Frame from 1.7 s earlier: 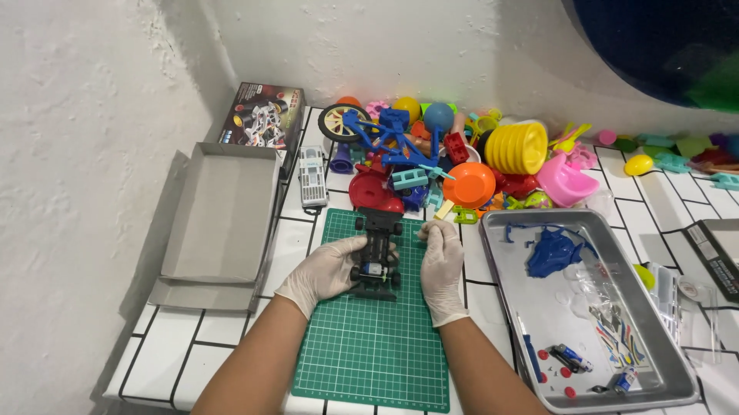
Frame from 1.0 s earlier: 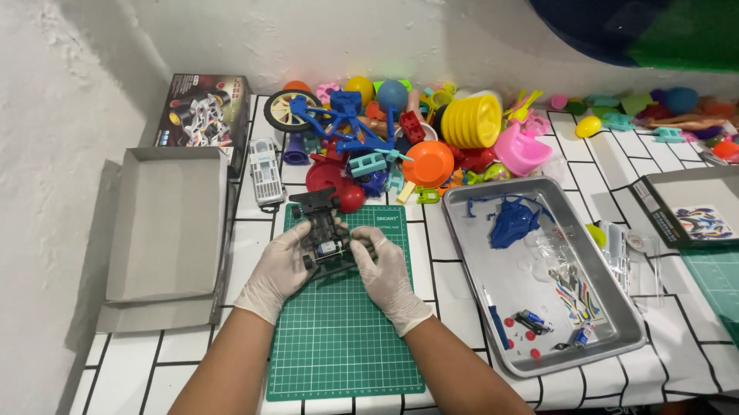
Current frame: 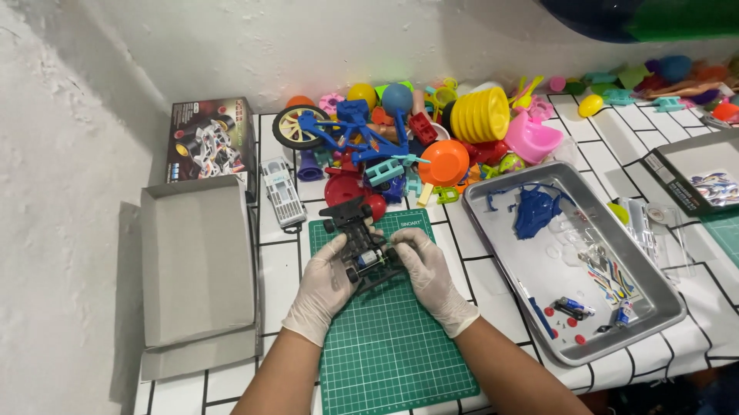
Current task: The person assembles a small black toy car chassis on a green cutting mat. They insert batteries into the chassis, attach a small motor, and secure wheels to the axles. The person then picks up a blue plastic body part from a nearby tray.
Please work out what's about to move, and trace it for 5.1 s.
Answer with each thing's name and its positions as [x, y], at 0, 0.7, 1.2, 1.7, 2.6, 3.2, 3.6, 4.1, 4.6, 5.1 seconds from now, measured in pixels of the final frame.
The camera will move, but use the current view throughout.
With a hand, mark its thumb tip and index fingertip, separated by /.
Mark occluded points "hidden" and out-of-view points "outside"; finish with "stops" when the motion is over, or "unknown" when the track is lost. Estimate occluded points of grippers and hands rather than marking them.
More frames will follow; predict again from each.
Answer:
black toy car chassis: [360, 244] [367, 249] [372, 252] [373, 253] [369, 250] [361, 251] [360, 263] stops
small black plastic clip: [567, 310] [567, 310] [567, 310] [566, 310] [587, 295] [423, 260] [378, 248] [377, 251] [385, 255] [387, 250]
left hand: [351, 233]/[363, 223] [360, 238]/[369, 227] [361, 241]/[380, 237] [361, 240]/[381, 236] [354, 236]/[379, 234] [349, 234]/[374, 233] [384, 244]/[378, 240] [372, 251]/[372, 244] [373, 255]/[377, 246] [353, 234]/[370, 239]
right hand: [399, 243]/[392, 239] [469, 237]/[451, 239] [559, 261]/[555, 258] [573, 302]/[556, 295] [594, 282]/[581, 275] [419, 257]/[408, 237] [385, 246]/[371, 228] [383, 259]/[377, 237] [386, 263]/[382, 249] [391, 256]/[386, 243]

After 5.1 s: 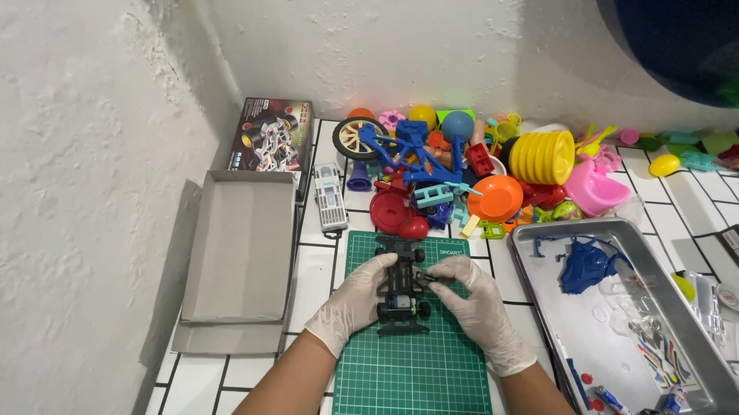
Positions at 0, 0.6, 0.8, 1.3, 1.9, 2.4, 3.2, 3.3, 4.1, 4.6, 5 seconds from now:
left hand: [397, 254]/[412, 262] [402, 259]/[422, 263] [402, 260]/[421, 266] [409, 270]/[418, 262] [404, 265]/[414, 260] [417, 276]/[420, 261] [413, 275]/[416, 259] [416, 279]/[420, 262] [407, 270]/[416, 264] [410, 273]/[415, 265] [400, 267]/[409, 269]
right hand: [431, 285]/[429, 271] [413, 289]/[410, 275] [414, 289]/[412, 274] [419, 287]/[417, 271] [426, 283]/[424, 267] [422, 284]/[419, 269] [424, 284]/[419, 268] [427, 278]/[421, 270] stops

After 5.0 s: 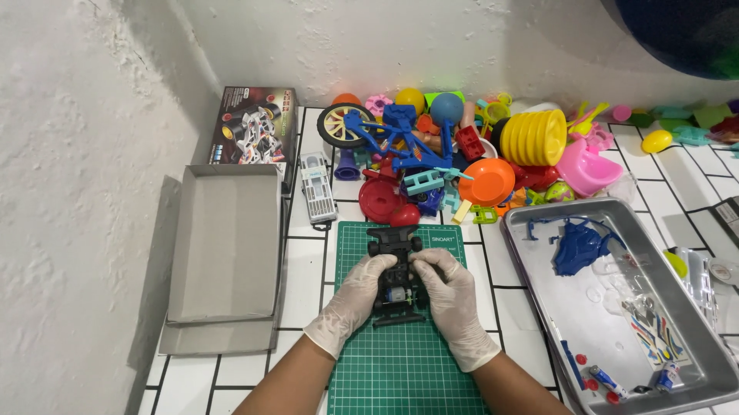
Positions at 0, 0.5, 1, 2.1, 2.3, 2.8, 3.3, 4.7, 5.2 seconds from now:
black toy car chassis: [396, 276] [398, 277] [397, 277] [402, 277] [401, 278] [393, 267] [408, 257] [418, 277] [418, 277]
left hand: [391, 257]/[400, 258] [400, 258]/[416, 252] [398, 258]/[410, 253] [403, 249]/[409, 246] [397, 252]/[409, 248] [386, 246]/[405, 246] [407, 255]/[418, 241] [421, 271]/[430, 257] [420, 268]/[428, 258]
right hand: [418, 264]/[412, 260] [405, 275]/[412, 259] [408, 273]/[413, 258] [410, 264]/[429, 234] [409, 266]/[427, 234] [417, 266]/[419, 243] [428, 258]/[431, 238] [427, 258]/[426, 240] [429, 259]/[422, 238]

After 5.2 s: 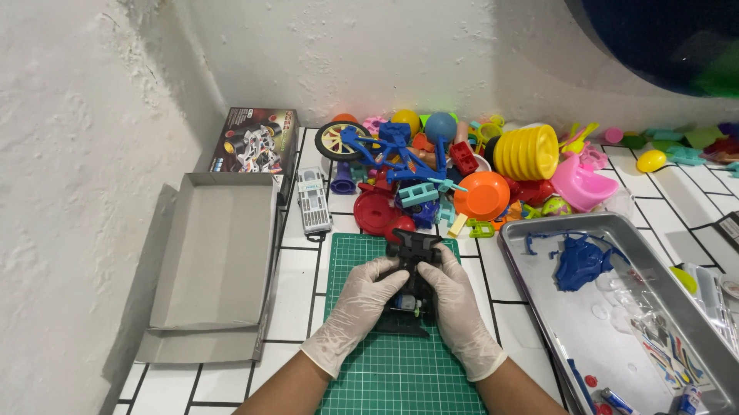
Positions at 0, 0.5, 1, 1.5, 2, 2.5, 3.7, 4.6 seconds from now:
black toy car chassis: [409, 282] [404, 273] [389, 259] [386, 259] [379, 255] [369, 246] [377, 258] [383, 264]
blue plastic car body shell: [582, 262] [582, 262] [582, 262] [582, 262] [582, 262] [582, 262] [582, 262] [565, 296]
left hand: [410, 271]/[419, 264] [401, 262]/[411, 254] [380, 251]/[384, 237] [386, 249]/[384, 236] [374, 240]/[371, 238] [360, 231]/[358, 229] [362, 239]/[371, 242] [376, 244]/[391, 241]
right hand: [420, 263]/[413, 244] [416, 269]/[425, 230] [456, 248]/[441, 226] [446, 243]/[445, 249] [437, 248]/[418, 254] [413, 265]/[396, 284] [591, 284]/[579, 249] [585, 314]/[551, 262]

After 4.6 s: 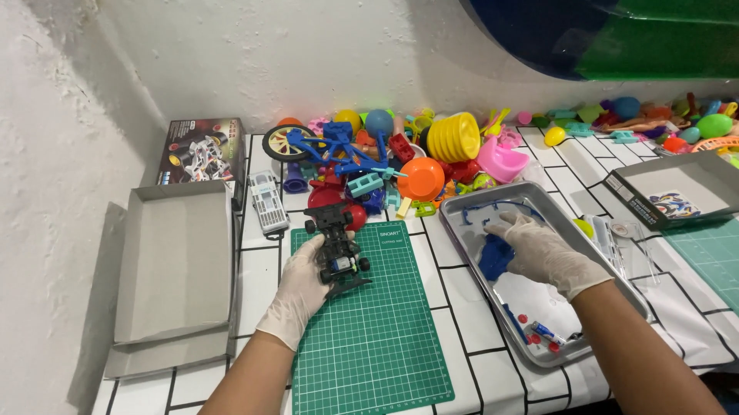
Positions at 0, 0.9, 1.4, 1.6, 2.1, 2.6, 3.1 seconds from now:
black toy car chassis: [338, 249] [335, 247] [327, 239] [325, 241] [323, 244] [330, 245] [331, 245]
blue plastic car body shell: [495, 255] [503, 237] [403, 197] [356, 222] [345, 239] stops
left hand: [330, 232]/[343, 228] [315, 233]/[342, 225] [309, 229]/[333, 221] [313, 229]/[319, 219] [318, 234]/[329, 211] [326, 237]/[335, 214] [328, 237]/[337, 214]
right hand: [512, 267]/[482, 228] [509, 261]/[488, 221] [397, 228]/[405, 176] [347, 249]/[364, 203] [338, 264]/[357, 217] [338, 261]/[358, 218] [335, 264]/[351, 218]

